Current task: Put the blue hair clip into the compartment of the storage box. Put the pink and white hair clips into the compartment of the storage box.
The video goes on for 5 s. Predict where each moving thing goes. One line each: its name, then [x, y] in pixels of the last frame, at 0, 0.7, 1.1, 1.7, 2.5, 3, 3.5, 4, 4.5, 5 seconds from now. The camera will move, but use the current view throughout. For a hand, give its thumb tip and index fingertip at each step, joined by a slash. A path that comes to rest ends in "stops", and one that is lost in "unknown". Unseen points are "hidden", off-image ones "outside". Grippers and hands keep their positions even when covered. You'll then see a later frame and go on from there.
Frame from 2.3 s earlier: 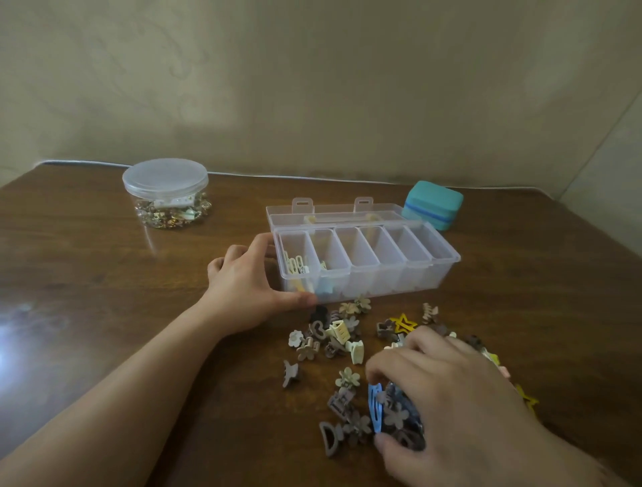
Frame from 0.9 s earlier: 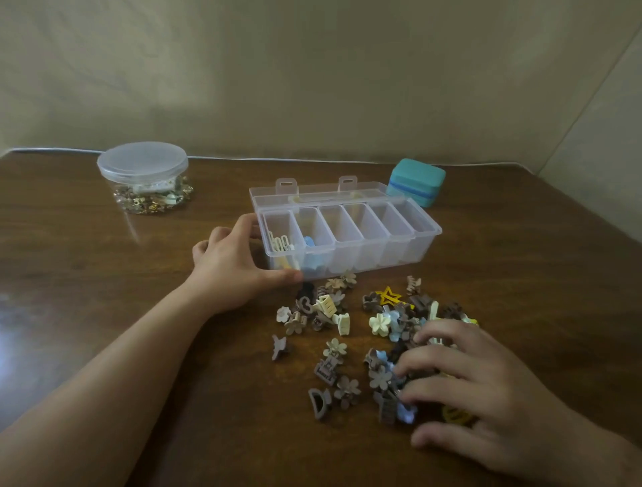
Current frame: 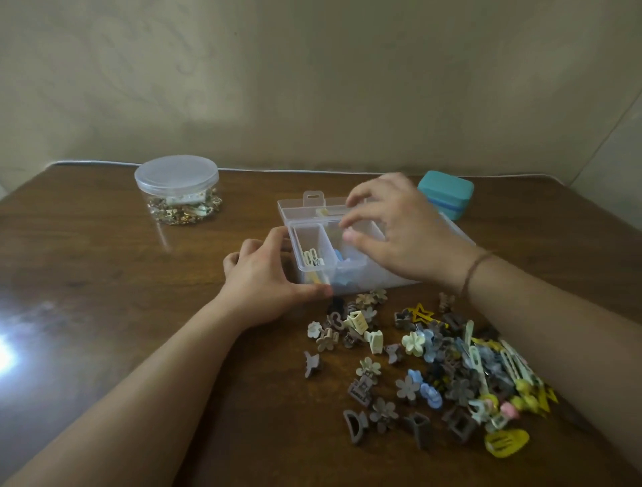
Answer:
lavender-blue hair clip: [426, 391] [421, 374] [367, 235] hidden hidden hidden hidden hidden hidden hidden
pale blue decorated hair clip: [430, 344] [430, 344] [430, 344] [430, 344] [415, 303] [339, 249] [339, 249] [339, 249] hidden hidden
yellow star hair clip: [422, 314] [422, 314] [422, 314] [422, 314] [422, 314] [422, 314] [412, 307] [374, 232] [342, 252] [342, 252]
right hand: [343, 230]/[343, 230] [414, 397]/[388, 370] [358, 234]/[356, 207] [424, 335]/[395, 311] [426, 302]/[406, 274] [366, 219]/[361, 214] [398, 312]/[394, 288] [364, 223]/[367, 208] [449, 247]/[441, 232] [533, 423]/[535, 375]

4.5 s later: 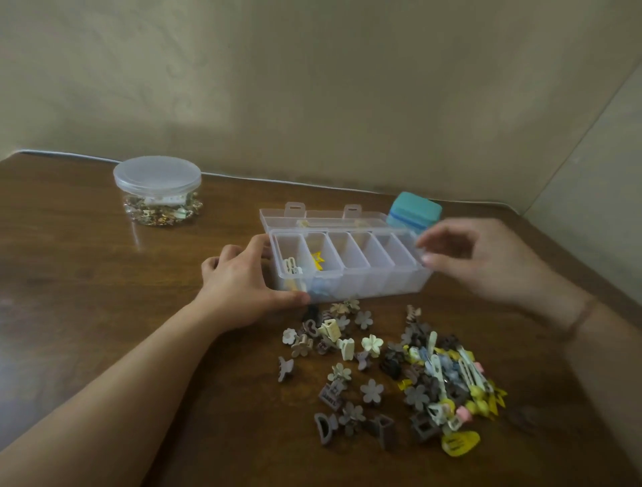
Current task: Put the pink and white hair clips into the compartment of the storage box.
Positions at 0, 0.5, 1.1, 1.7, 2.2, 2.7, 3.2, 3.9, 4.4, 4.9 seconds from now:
yellow star hair clip: [498, 399] [498, 399] [499, 346] [318, 256] stops
white hair clip with yellow beads: [473, 384] [473, 384] [473, 384] [473, 384] [467, 373] [461, 362] [349, 247] hidden hidden hidden
white hair clip with pink bead: [478, 367] [478, 367] [478, 367] [478, 367] [478, 367] [478, 367] [478, 367] [483, 369] [347, 257] hidden
right hand: [418, 263]/[412, 249] [483, 425]/[487, 382] [517, 359]/[510, 342] [347, 245]/[334, 242] [452, 379]/[471, 375] [469, 384]/[461, 359] [350, 245]/[362, 246] [489, 370]/[475, 360] [351, 250]/[357, 248] [421, 325]/[421, 312]

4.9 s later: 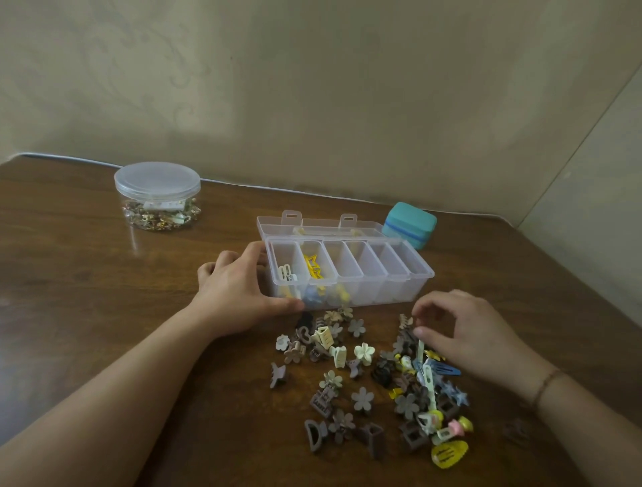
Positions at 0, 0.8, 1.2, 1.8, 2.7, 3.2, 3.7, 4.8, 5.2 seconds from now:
long white hair clip: [420, 349] [359, 256] hidden hidden hidden hidden hidden hidden hidden
yellow decorated hair clip: [434, 355] [434, 355] [434, 355] [433, 331] [353, 336] [340, 268] hidden hidden hidden
white hair clip with yellow and pink beads: [431, 391] [431, 391] [431, 391] [431, 391] [431, 391] [431, 391] [431, 391] [429, 393] [426, 361]
right hand: [412, 333]/[411, 320] [355, 237]/[350, 224] [390, 266]/[388, 261] [434, 336]/[421, 330] [351, 330]/[336, 314] [349, 252]/[350, 247] [440, 379]/[433, 365] [415, 367]/[411, 359] [426, 342]/[415, 318]

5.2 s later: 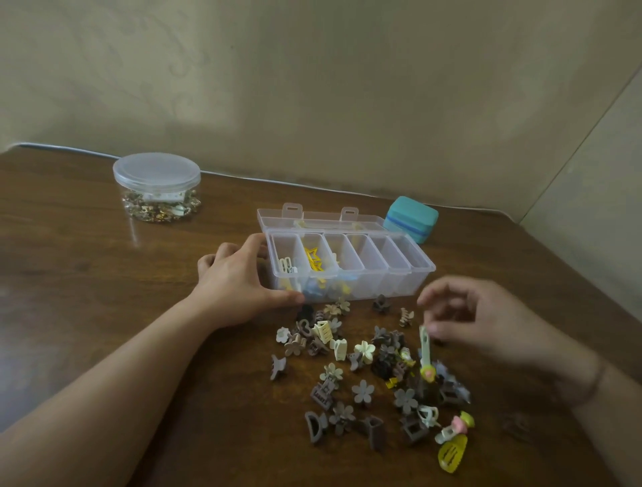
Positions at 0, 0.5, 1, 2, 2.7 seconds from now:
white hair clip with yellow and pink beads: [426, 354] [342, 253] hidden hidden hidden
right hand: [427, 336]/[416, 311] [342, 243]/[340, 227] [405, 361]/[406, 350] [389, 309]/[384, 299] [406, 362]/[399, 351]

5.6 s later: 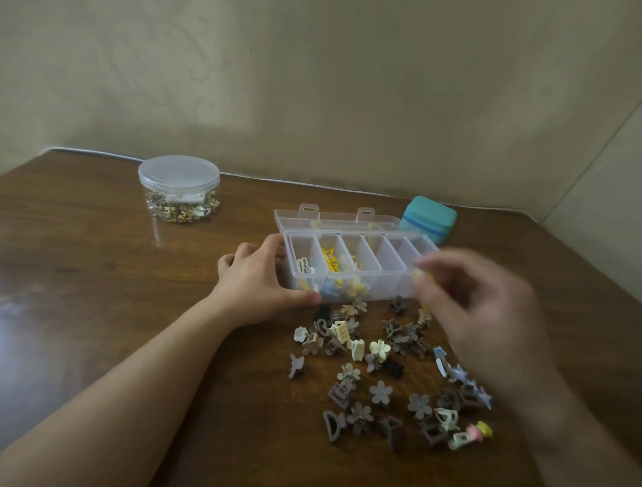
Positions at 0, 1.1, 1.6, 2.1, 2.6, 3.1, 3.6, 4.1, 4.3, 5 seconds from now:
clear compartment storage box: [361, 260] [361, 260] [361, 260] [361, 260] [361, 260] [361, 260] [361, 260] [361, 260] [361, 260] [334, 262]
blue star hair clip: [471, 386] [462, 379] [333, 234] [304, 265] hidden hidden hidden hidden hidden hidden
white hair clip with pink and yellow beads: [471, 434] [471, 434] [471, 434] [471, 434] [474, 442] [340, 243] [302, 264] stops
blue and white hair clip: [440, 362] [440, 362] [440, 362] [440, 362] [440, 362] [440, 362] [440, 362] [422, 290] [367, 242] [334, 273]

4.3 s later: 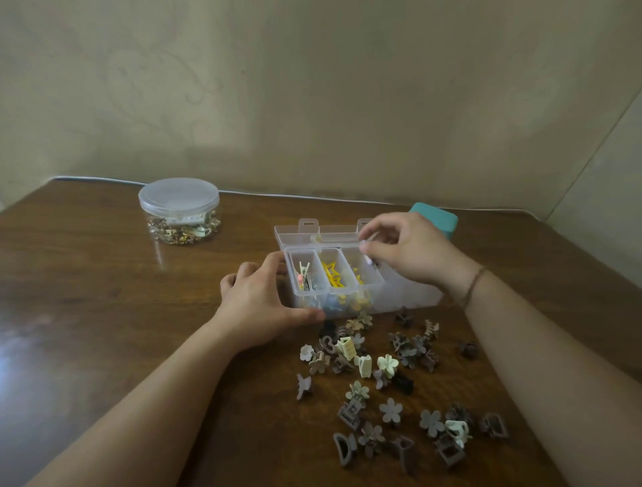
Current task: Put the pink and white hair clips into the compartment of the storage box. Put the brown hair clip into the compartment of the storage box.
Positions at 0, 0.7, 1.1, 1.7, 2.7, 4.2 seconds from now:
clear compartment storage box: [359, 273] [333, 277] [318, 279] [339, 291] stops
blue and white hair clip: [368, 255] [339, 293] stops
brown claw hair clip: [556, 443] [556, 443] [556, 443] [547, 415] hidden hidden
small dark brown claw clip: [403, 318] [403, 318] [403, 318] [403, 318] [407, 336] hidden
small brown claw clip: hidden [398, 340] [398, 340] [398, 340] hidden [422, 339]
left hand: [325, 308]/[293, 247] [286, 315]/[260, 252] [265, 277]/[236, 234] [296, 308]/[264, 239] [286, 299]/[275, 242] [289, 302]/[276, 246]
right hand: [359, 246]/[358, 244] [447, 316]/[436, 306] [448, 284]/[443, 269] [571, 440]/[525, 404] [389, 338]/[365, 321] [416, 329]/[383, 331]

